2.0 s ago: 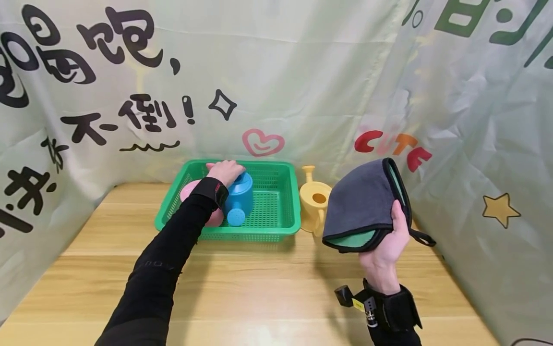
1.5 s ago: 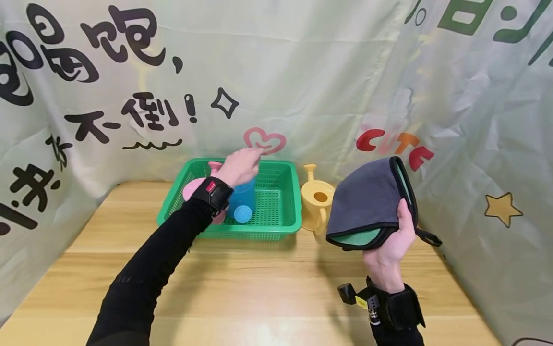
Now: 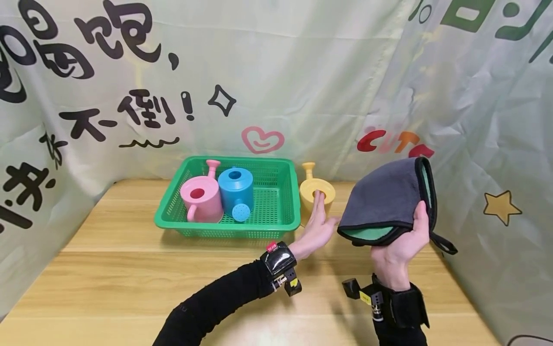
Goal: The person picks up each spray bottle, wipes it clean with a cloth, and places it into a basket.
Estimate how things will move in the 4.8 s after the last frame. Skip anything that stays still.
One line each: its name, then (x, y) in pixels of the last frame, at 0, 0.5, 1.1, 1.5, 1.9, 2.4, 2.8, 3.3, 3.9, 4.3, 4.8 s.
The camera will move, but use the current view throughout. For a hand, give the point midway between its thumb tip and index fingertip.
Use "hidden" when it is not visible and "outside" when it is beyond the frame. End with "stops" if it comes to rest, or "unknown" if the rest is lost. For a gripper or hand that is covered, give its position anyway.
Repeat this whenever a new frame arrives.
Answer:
yellow watering can: (316, 197) (316, 197) (319, 199) (319, 199) (321, 182) (304, 191) (296, 195) (285, 189) stops
gray and green cloth: (387, 203) (386, 203) (383, 202) (381, 202) (383, 202) (346, 201) (333, 194) (321, 197) (324, 199) stops
left hand: (334, 203) (332, 218) (334, 217) (336, 210) (324, 192) (293, 206) (282, 214) (280, 217) (294, 231) stops
right hand: (420, 194) (418, 193) (414, 192) (412, 192) (413, 192) (362, 189) (338, 191) (322, 197) (315, 200) (326, 189) (322, 195)

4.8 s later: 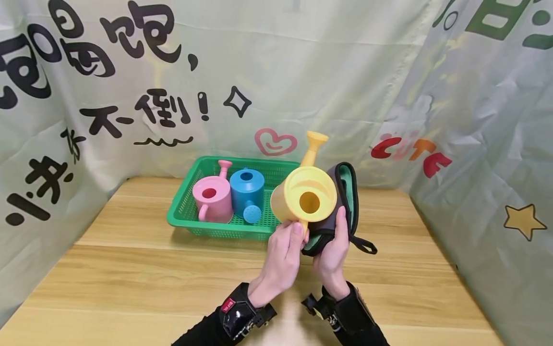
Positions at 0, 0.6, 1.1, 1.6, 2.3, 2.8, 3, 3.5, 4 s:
right hand: (338, 201) (323, 213) (330, 202) (334, 199) (337, 197) (338, 196) (338, 196) (333, 197) (332, 199)

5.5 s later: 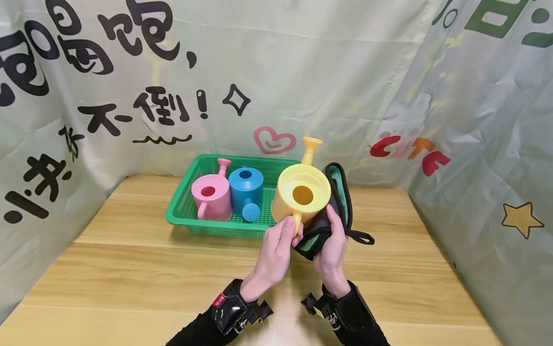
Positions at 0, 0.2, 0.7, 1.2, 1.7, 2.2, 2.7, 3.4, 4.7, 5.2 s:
left hand: (301, 229) (303, 229) (312, 237) stops

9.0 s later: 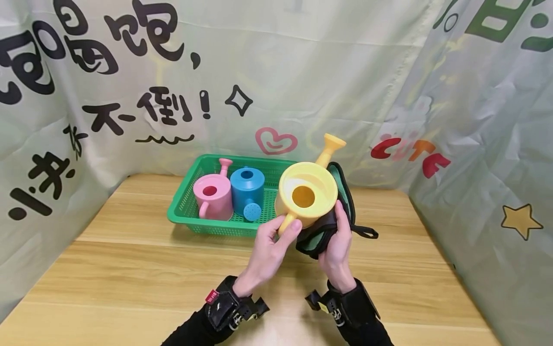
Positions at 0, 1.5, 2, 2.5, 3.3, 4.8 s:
yellow watering can: (307, 193) (316, 210) (315, 208) (309, 205) (292, 190) (276, 178)
gray and green cloth: hidden (297, 259) (299, 257) (302, 256) (316, 237) (312, 223)
left hand: (301, 232) (272, 211) (270, 208) (265, 205) (251, 201) (239, 198)
right hand: (336, 194) (347, 211) unknown

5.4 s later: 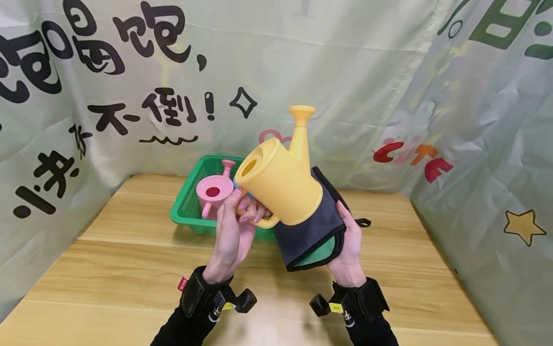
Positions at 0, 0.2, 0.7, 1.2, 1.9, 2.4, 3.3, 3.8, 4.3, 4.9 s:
yellow watering can: (282, 181) (282, 181) (284, 186) (278, 182) (284, 182) (283, 178) (307, 196) (307, 198) (308, 196) (301, 194)
gray and green cloth: (314, 228) (310, 232) (298, 246) (301, 239) (312, 229) (320, 219) (340, 213) (339, 214) (338, 214) (332, 217)
left hand: (244, 201) (244, 202) (247, 208) (247, 204) (263, 212) (274, 213) (295, 232) (297, 231) (295, 232) (293, 228)
right hand: (336, 198) (331, 199) (318, 212) (322, 205) (330, 202) (336, 203) (350, 205) (351, 205) (348, 204) (337, 211)

